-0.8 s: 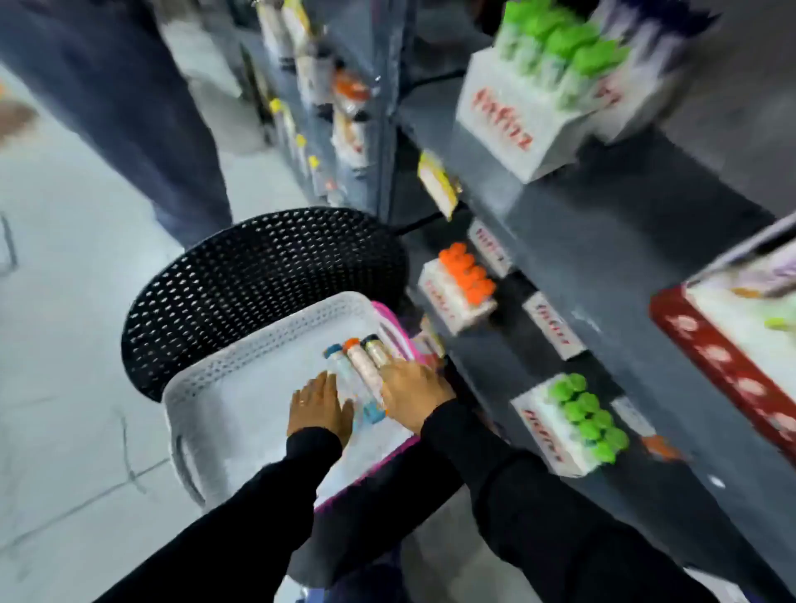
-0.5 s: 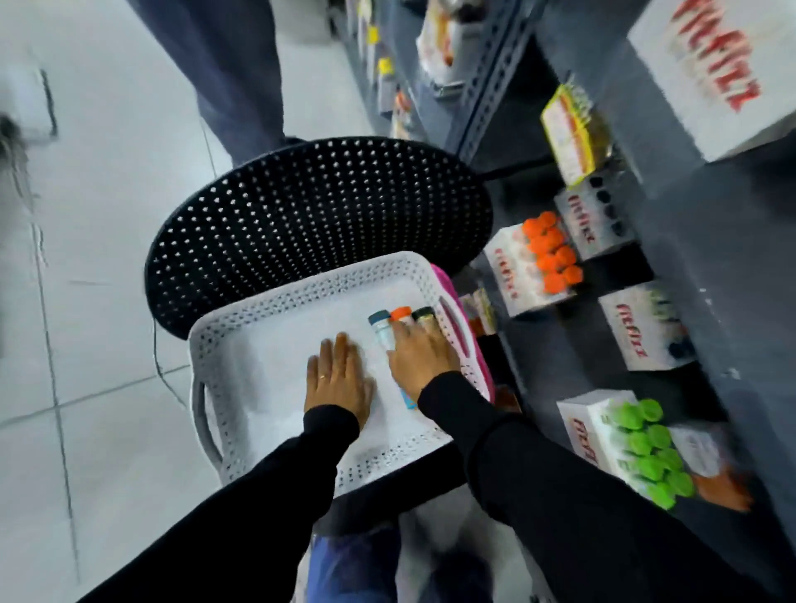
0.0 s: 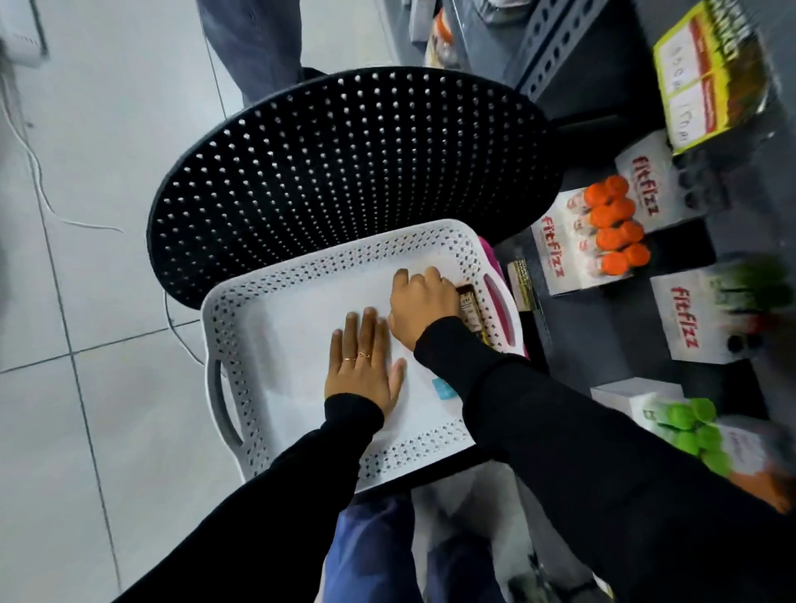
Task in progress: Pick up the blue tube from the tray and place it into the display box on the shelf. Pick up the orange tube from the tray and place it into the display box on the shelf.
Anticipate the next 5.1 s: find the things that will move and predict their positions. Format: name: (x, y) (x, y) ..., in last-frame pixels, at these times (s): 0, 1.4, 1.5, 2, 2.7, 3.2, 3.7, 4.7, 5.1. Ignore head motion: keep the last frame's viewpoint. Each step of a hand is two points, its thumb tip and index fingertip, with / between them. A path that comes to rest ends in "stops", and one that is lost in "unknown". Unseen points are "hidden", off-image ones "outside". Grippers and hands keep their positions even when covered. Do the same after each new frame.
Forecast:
blue-capped fitfizz tube: (424, 341) outside outside outside outside hidden hidden hidden outside
orange-capped fitfizz tube: (437, 312) (437, 312) (437, 312) (437, 312) (437, 312) (437, 312) (437, 312) (460, 364) (647, 406)
left hand: (397, 359)/(369, 325) outside outside outside outside outside (474, 388)/(446, 339) (421, 383)/(403, 334) (583, 366)/(570, 318)

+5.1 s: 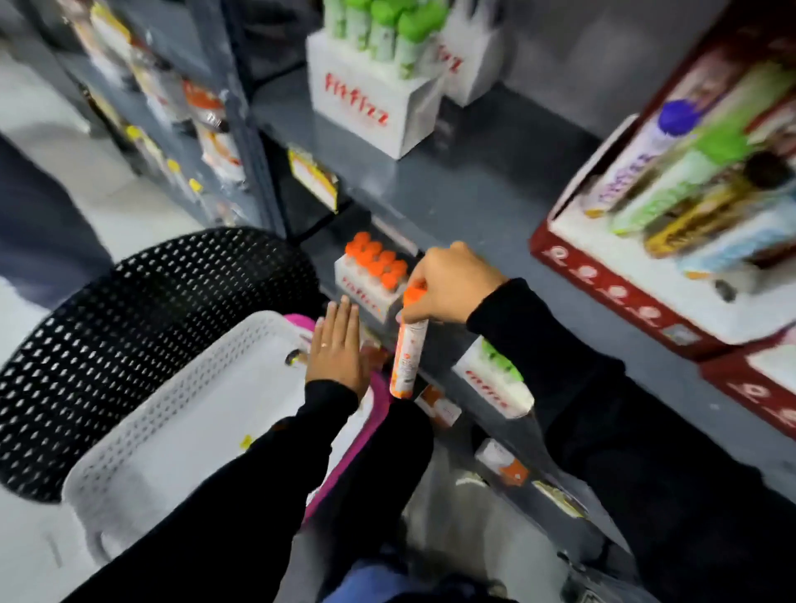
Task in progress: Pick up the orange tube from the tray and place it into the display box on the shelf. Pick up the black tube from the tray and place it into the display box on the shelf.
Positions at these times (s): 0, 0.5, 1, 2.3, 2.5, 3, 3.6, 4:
orange-capped fitfizz tube: (408, 344) (637, 310) outside (780, 272) stops
black and gold fitfizz tube: (298, 359) (298, 359) (298, 359) (298, 359) (298, 359) (306, 365) (326, 380) (434, 322)
left hand: (366, 347)/(352, 326) (535, 275)/(508, 241) (536, 272)/(513, 235) (467, 308)/(450, 276) (362, 368)/(344, 344) (308, 418)/(266, 406) (309, 417)/(268, 405) (368, 331)/(343, 315)
right hand: (402, 315)/(421, 303) (672, 265)/(666, 267) outside (517, 255)/(498, 260) (388, 314)/(381, 322) (310, 354)/(299, 343) (314, 372)/(307, 352) (442, 302)/(442, 285)

